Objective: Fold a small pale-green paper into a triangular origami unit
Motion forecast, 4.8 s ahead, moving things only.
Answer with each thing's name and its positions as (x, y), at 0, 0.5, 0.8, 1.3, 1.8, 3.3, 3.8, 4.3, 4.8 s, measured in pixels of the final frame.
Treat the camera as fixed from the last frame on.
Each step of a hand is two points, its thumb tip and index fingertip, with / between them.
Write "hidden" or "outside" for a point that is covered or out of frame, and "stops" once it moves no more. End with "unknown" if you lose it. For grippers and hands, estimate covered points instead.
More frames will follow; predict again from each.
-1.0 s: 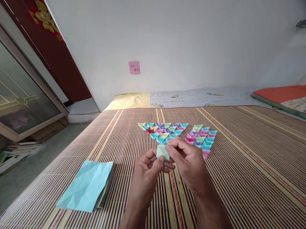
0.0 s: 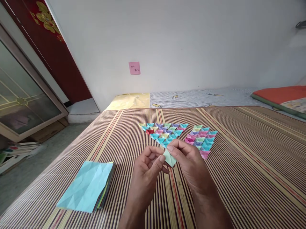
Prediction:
small pale-green folded paper: (170, 158) (164, 152) (160, 152) (161, 154) (159, 154) (160, 154) (155, 155) (157, 155) (158, 162)
left hand: (166, 154)/(166, 156) (166, 157)/(163, 151) (159, 156)/(157, 149) (160, 156)/(159, 154) (157, 150)/(156, 156) (159, 149)/(159, 155) (153, 149)/(152, 154) (155, 150)/(155, 156) (157, 149)/(156, 158)
right hand: (167, 145)/(172, 158) (170, 145)/(163, 141) (166, 154)/(158, 146) (165, 152)/(160, 150) (163, 149)/(163, 155) (163, 148)/(164, 158) (168, 142)/(163, 154) (161, 149)/(161, 160) (159, 153)/(161, 164)

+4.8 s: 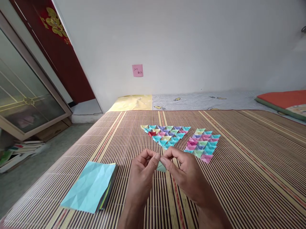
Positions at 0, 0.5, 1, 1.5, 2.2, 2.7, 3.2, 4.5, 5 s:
small pale-green folded paper: (161, 165) (162, 153) (160, 151) (161, 149) (159, 149) (158, 151) (159, 153) stops
left hand: (160, 152)/(160, 161) (158, 152)/(156, 157) (160, 154)/(158, 155) (161, 155)/(158, 146) (157, 152)/(155, 154) (156, 152)/(152, 156) (157, 152)/(158, 161) (160, 154)/(160, 160) (154, 153)/(158, 164)
right hand: (162, 156)/(164, 167) (163, 155)/(162, 157) (165, 153)/(164, 160) (170, 150)/(162, 150) (166, 151)/(165, 157) (163, 152)/(164, 156) (163, 152)/(163, 157) (162, 155)/(162, 167) (161, 158)/(160, 169)

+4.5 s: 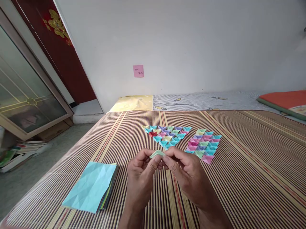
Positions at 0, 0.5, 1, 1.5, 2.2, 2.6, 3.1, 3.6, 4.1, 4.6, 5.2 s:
small pale-green folded paper: (158, 155) (159, 156) (160, 156) (162, 156) (164, 159) (164, 159) (165, 161) (165, 157) (162, 162) (167, 186) (175, 173)
left hand: (160, 154)/(160, 160) (154, 153)/(158, 164) (156, 152)/(159, 163) (159, 156)/(159, 156) (164, 157)/(161, 160) (164, 158)/(162, 161) (164, 157)/(162, 161) (161, 156)/(159, 159) (157, 151)/(162, 150) (169, 168)/(172, 169) (170, 163)/(166, 167)
right hand: (163, 155)/(162, 168) (162, 158)/(160, 169) (163, 157)/(159, 169) (166, 155)/(164, 165) (167, 156)/(160, 163) (169, 156)/(162, 158) (168, 157)/(164, 161) (174, 151)/(171, 155) (173, 152)/(171, 157) (172, 163)/(171, 171) (175, 153)/(173, 157)

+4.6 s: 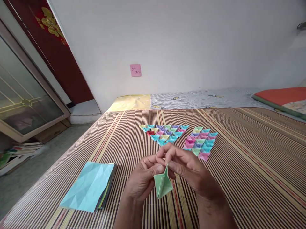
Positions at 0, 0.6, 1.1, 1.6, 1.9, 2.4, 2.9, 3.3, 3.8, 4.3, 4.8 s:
small pale-green folded paper: (163, 183) (171, 170) (163, 155) (163, 154) (163, 150) (161, 149) (160, 150) (161, 148) (159, 150) (157, 155) (160, 158)
left hand: (165, 166)/(168, 166) (165, 160)/(162, 164) (157, 153)/(156, 155) (158, 153)/(155, 154) (154, 150)/(153, 150) (155, 150)/(154, 149) (155, 149)/(155, 150) (154, 150)/(154, 151) (148, 145)/(156, 143) (152, 143)/(164, 150) (156, 144)/(169, 149)
right hand: (167, 161)/(167, 168) (171, 150)/(169, 155) (170, 152)/(168, 160) (171, 150)/(169, 157) (178, 144)/(176, 150) (171, 146)/(168, 147) (166, 150)/(162, 151) (170, 150)/(166, 148) (166, 150)/(161, 151) (159, 155)/(154, 158) (166, 155)/(162, 161)

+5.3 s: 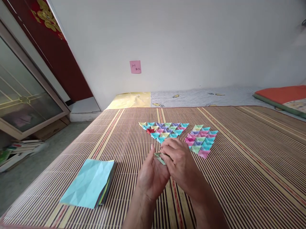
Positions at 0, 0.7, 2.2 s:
small pale-green folded paper: (160, 158) (154, 165) (157, 161)
left hand: (154, 146)/(167, 143) (146, 143)/(164, 143) (143, 142)/(162, 138)
right hand: (163, 151)/(164, 161) (159, 158)/(155, 160) (164, 159)/(155, 159)

